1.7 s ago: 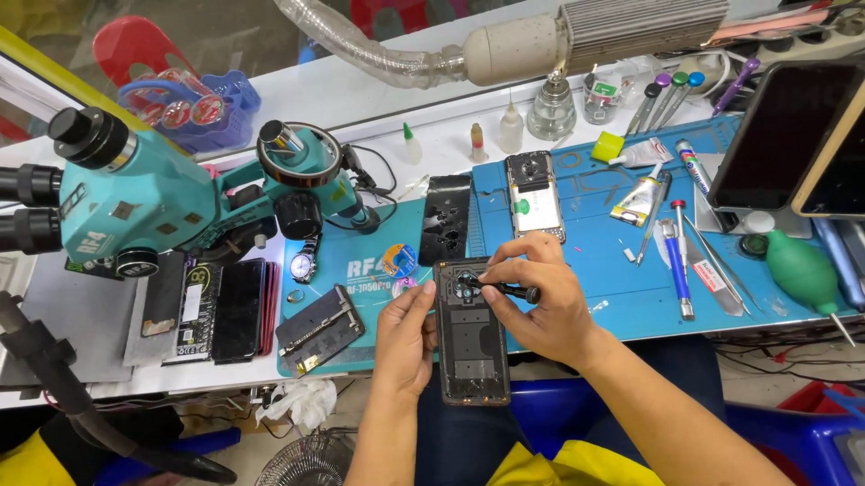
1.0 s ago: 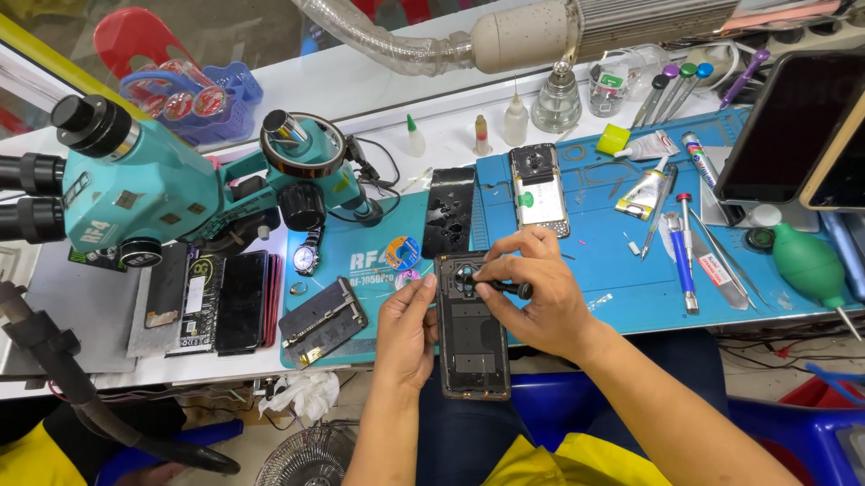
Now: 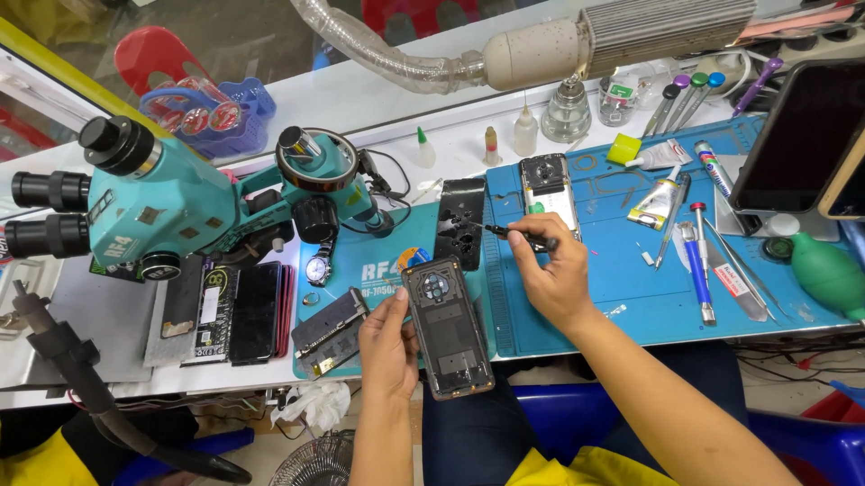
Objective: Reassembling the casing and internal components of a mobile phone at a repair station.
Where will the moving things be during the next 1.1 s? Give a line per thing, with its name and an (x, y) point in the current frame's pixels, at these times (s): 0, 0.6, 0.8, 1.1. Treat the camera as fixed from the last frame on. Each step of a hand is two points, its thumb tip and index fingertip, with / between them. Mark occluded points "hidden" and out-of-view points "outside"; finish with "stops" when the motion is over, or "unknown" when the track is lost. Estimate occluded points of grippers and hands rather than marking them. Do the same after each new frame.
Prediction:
black phone with round camera module: (447, 328) (471, 336) stops
black precision screwdriver: (520, 236) (503, 285) stops
left hand: (403, 293)/(410, 298) (428, 295)/(441, 296) stops
right hand: (515, 234)/(511, 229) (478, 279)/(480, 283) stops

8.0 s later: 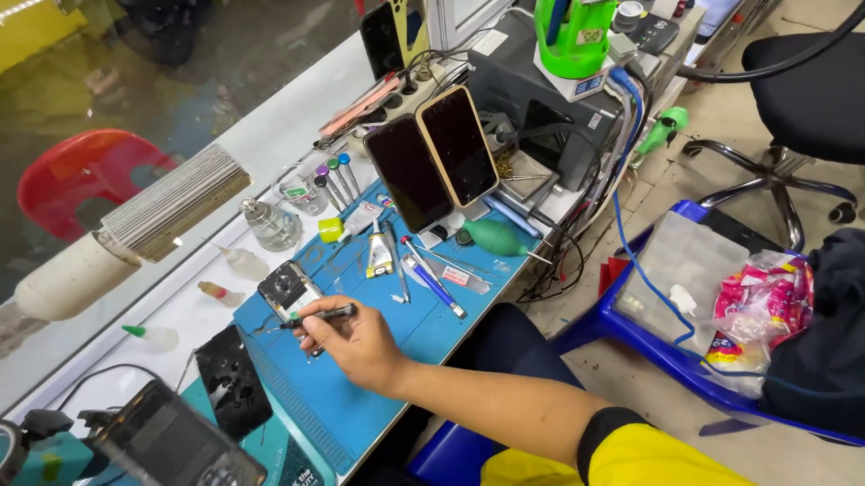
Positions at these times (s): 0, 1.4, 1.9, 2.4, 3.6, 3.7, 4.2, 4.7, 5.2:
black phone with round camera module: hidden (254, 409) (254, 409) outside (236, 414) (239, 415) (238, 411) (242, 406) (229, 403)
black precision screwdriver: (322, 315) (297, 445) (293, 459) (281, 370) (286, 443) (286, 443) (292, 462) (285, 451) (316, 337)
right hand: (308, 323)/(300, 318) (266, 464)/(261, 464) (260, 476)/(259, 477) (267, 382)/(266, 376) (259, 463)/(256, 466) (258, 465)/(255, 466) (262, 477)/(261, 479) (260, 476)/(262, 478) (290, 344)/(281, 335)

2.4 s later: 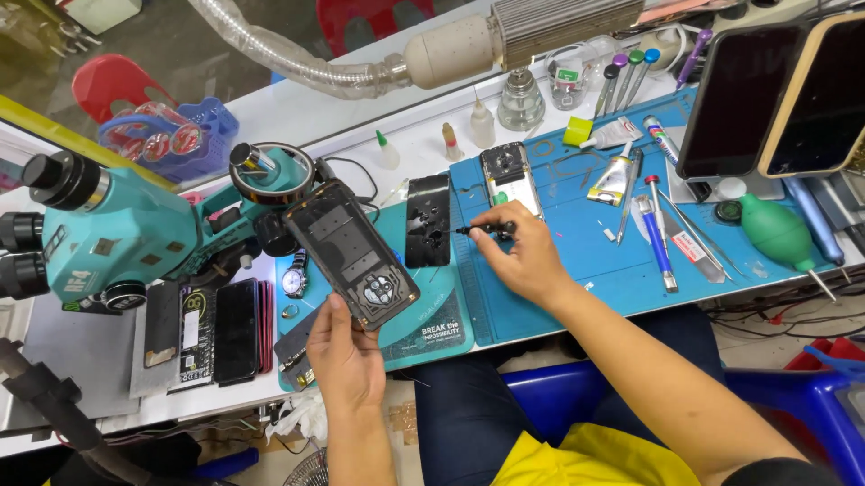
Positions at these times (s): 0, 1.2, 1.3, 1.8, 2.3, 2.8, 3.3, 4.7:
black phone with round camera module: (351, 254) (447, 242) (448, 245) (447, 241) (451, 239) (432, 231) (450, 236) (448, 215)
black precision screwdriver: (489, 229) (502, 288) (502, 288) (498, 305) (497, 293) (544, 218) (537, 230) (518, 303)
left hand: (337, 302)/(345, 292) (420, 270)/(430, 269) (420, 270)/(432, 268) (419, 270)/(430, 267) (422, 271)/(431, 268) (430, 241)/(429, 247) (425, 267)/(436, 264) (434, 279)/(444, 277)
right hand: (476, 232)/(474, 227) (473, 289)/(472, 290) (471, 290)/(471, 289) (469, 301)/(470, 302) (469, 299)/(472, 302) (525, 210)/(514, 198) (501, 227)/(512, 214) (486, 295)/(474, 286)

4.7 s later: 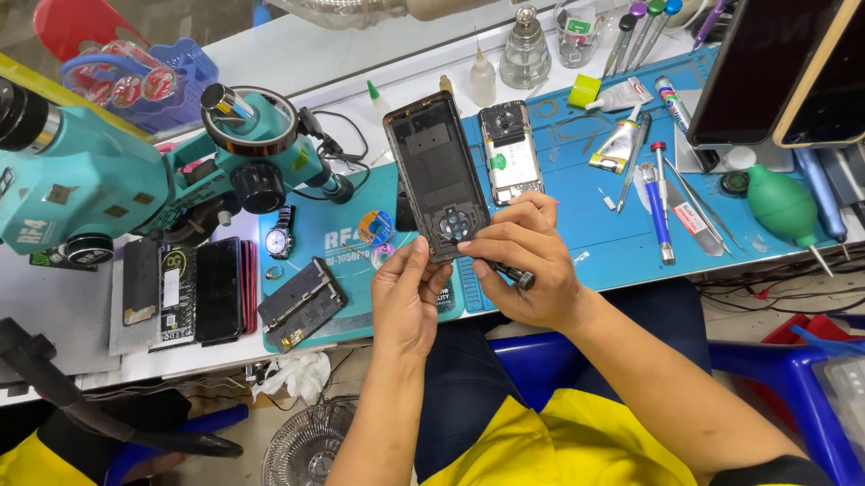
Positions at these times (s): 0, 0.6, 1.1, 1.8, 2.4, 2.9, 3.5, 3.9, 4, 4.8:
black phone with round camera module: (437, 175) (434, 174) (429, 194) (299, 172) (288, 183) (410, 166) (436, 173) stops
black precision screwdriver: (506, 270) (496, 272) (500, 288) (529, 176) (464, 185) (514, 224) (491, 241) (488, 235) stops
left hand: (420, 243)/(431, 241) (416, 245)/(428, 244) (412, 244)/(426, 255) (312, 247)/(322, 250) (301, 262)/(307, 257) (378, 235)/(389, 234) (396, 237)/(411, 237) (397, 241)/(412, 240) stops
right hand: (473, 260)/(460, 251) (465, 263)/(453, 257) (471, 274)/(461, 280) (510, 169)/(505, 164) (453, 183)/(449, 182) (491, 214)/(482, 215) (454, 240)/(450, 247) (455, 231)/(450, 240) stops

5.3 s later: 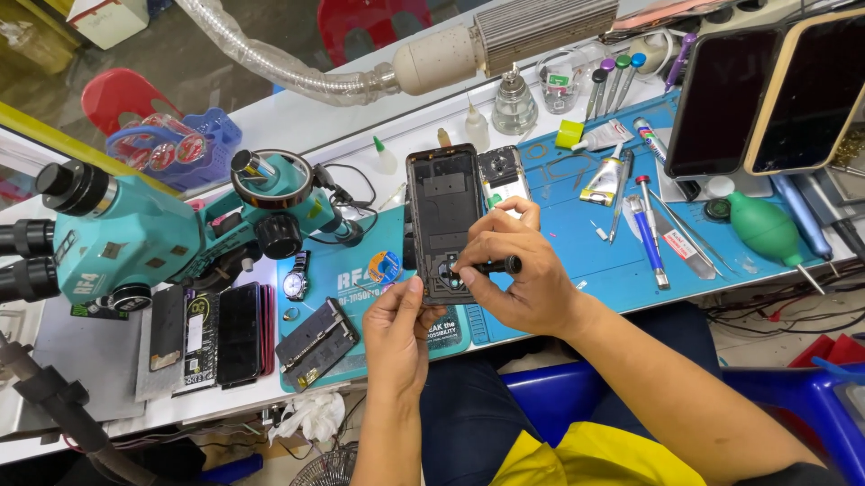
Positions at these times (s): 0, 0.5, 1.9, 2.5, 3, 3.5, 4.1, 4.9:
black phone with round camera module: (446, 221) (445, 225) (487, 320) (476, 321) (468, 323) (352, 351) (439, 331) (445, 329)
black precision screwdriver: (491, 266) (491, 255) (501, 229) (510, 277) (491, 279) (467, 229) (474, 264) (453, 273)
left hand: (412, 285)/(427, 285) (419, 288)/(428, 291) (432, 282)/(448, 279) (422, 286)/(439, 284) (408, 291)/(425, 288) (297, 339)/(306, 350) (382, 302)/(399, 302) (389, 297)/(406, 293)
right hand: (461, 265)/(460, 275) (459, 257)/(462, 262) (483, 227)/(463, 214) (488, 272)/(472, 272) (471, 274)/(458, 276) (451, 232)/(448, 231) (454, 259)/(443, 260) (431, 273)/(425, 275)

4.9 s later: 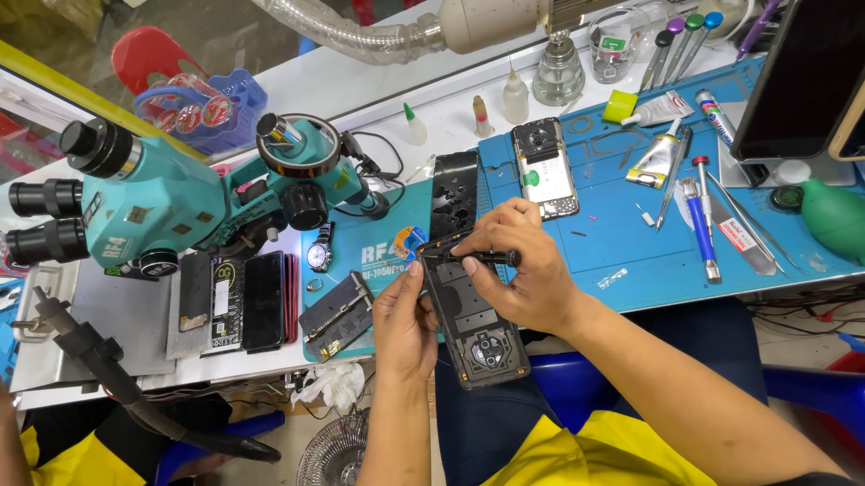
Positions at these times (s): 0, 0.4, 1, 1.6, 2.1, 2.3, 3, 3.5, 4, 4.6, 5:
black phone with round camera module: (472, 311) (471, 310) (448, 247) (477, 244) (521, 297) (556, 336) (496, 250) (512, 233) (516, 245) (518, 265) (526, 271)
black precision screwdriver: (488, 255) (489, 259) (565, 224) (582, 190) (559, 191) (570, 220) (585, 219) (592, 248) (601, 252) (611, 250) (612, 239)
left hand: (414, 275)/(432, 271) (414, 274)/(431, 271) (387, 262)/(400, 251) (378, 269)/(421, 234) (497, 270)/(500, 256) (492, 267)/(520, 269) (453, 232)/(469, 220) (496, 242)/(487, 229) (469, 230)/(459, 218) (442, 230)/(447, 219) (465, 235)/(457, 224)
right hand: (465, 254)/(458, 255) (465, 257)/(457, 260) (549, 215)/(527, 197) (545, 203)/(546, 176) (572, 193)/(548, 183) (532, 212)/(549, 204) (542, 254)/(560, 223) (552, 263)/(564, 268) (562, 267)/(574, 272) (573, 272)/(584, 264) (577, 264)/(587, 254)

